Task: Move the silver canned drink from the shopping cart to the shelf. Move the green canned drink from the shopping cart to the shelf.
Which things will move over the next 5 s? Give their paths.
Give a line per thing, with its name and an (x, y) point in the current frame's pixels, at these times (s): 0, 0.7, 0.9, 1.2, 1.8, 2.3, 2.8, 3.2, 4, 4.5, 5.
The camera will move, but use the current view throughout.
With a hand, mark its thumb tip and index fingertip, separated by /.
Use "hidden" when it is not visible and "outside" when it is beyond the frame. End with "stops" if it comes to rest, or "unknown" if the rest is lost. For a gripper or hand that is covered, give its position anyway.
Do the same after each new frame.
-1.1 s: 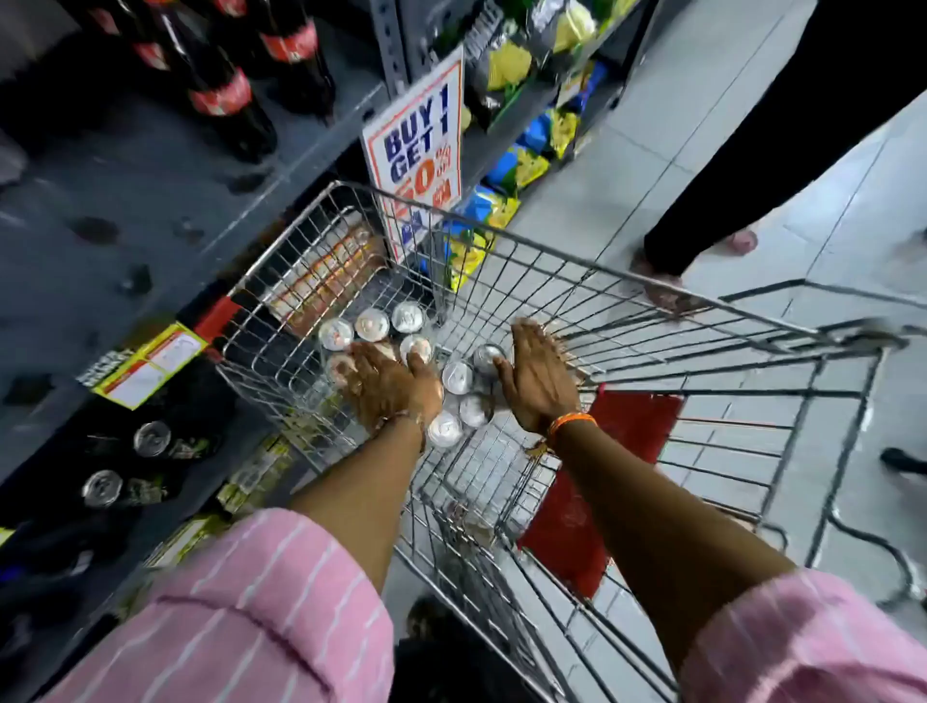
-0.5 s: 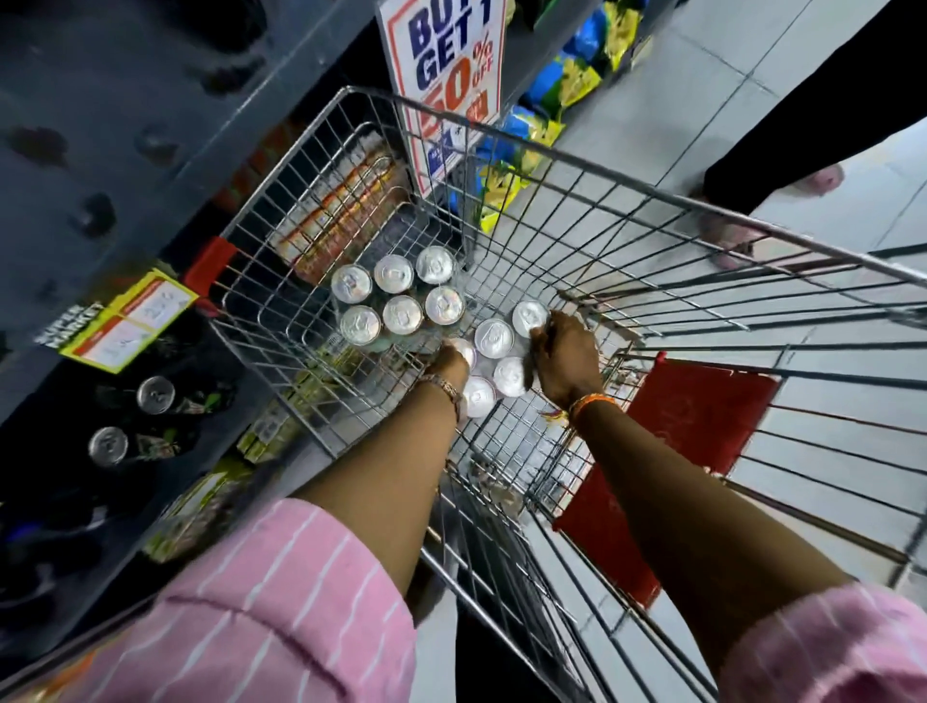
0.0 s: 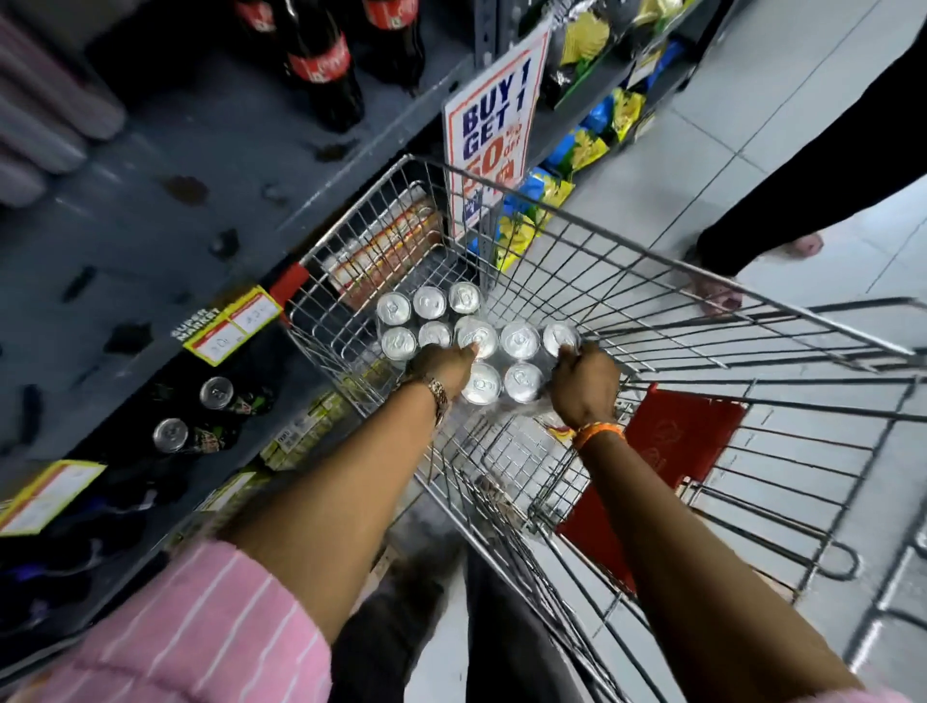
six-pack of silver cans: (507, 371) (195, 219) (72, 189) (45, 194) (79, 195) stops
six-pack of green cans: (424, 322) (424, 322) (424, 322) (424, 322) (424, 322) (439, 324) (436, 333) (450, 320) (8, 422) outside outside
left hand: (477, 339)/(459, 369) (47, 156)/(110, 265) outside/(8, 234) outside (3, 258)/outside (418, 299)/(417, 327) (402, 330)/(410, 330) (405, 313)/(402, 313) outside outside outside
right hand: (569, 351)/(570, 364) (274, 96)/(305, 136) (107, 93)/(136, 95) (71, 126)/(92, 121) (285, 118)/(311, 98) (477, 285)/(487, 286) (467, 322)/(467, 316) (482, 321)/(481, 321) outside outside outside

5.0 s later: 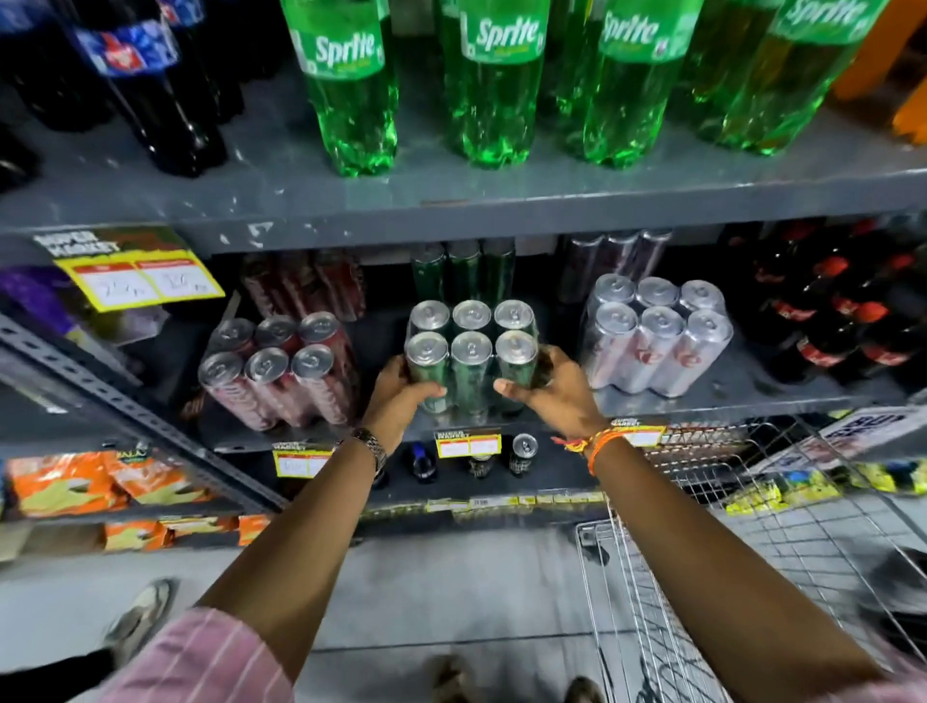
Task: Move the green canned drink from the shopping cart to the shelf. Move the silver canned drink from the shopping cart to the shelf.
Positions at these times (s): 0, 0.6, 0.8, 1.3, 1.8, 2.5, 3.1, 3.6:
left hand: (444, 392)/(431, 372) (455, 393)/(415, 365) (454, 393)/(415, 366) (454, 395)/(416, 368) (543, 353)/(507, 314) (622, 358)/(590, 343) (629, 370)/(595, 357) (634, 372)/(596, 358)
right hand: (495, 386)/(521, 361) (502, 376)/(525, 352) (503, 376)/(525, 353) (504, 375)/(526, 354) (682, 365)/(706, 336) (695, 355)/(705, 340) (707, 346)/(712, 327) (710, 350)/(713, 330)

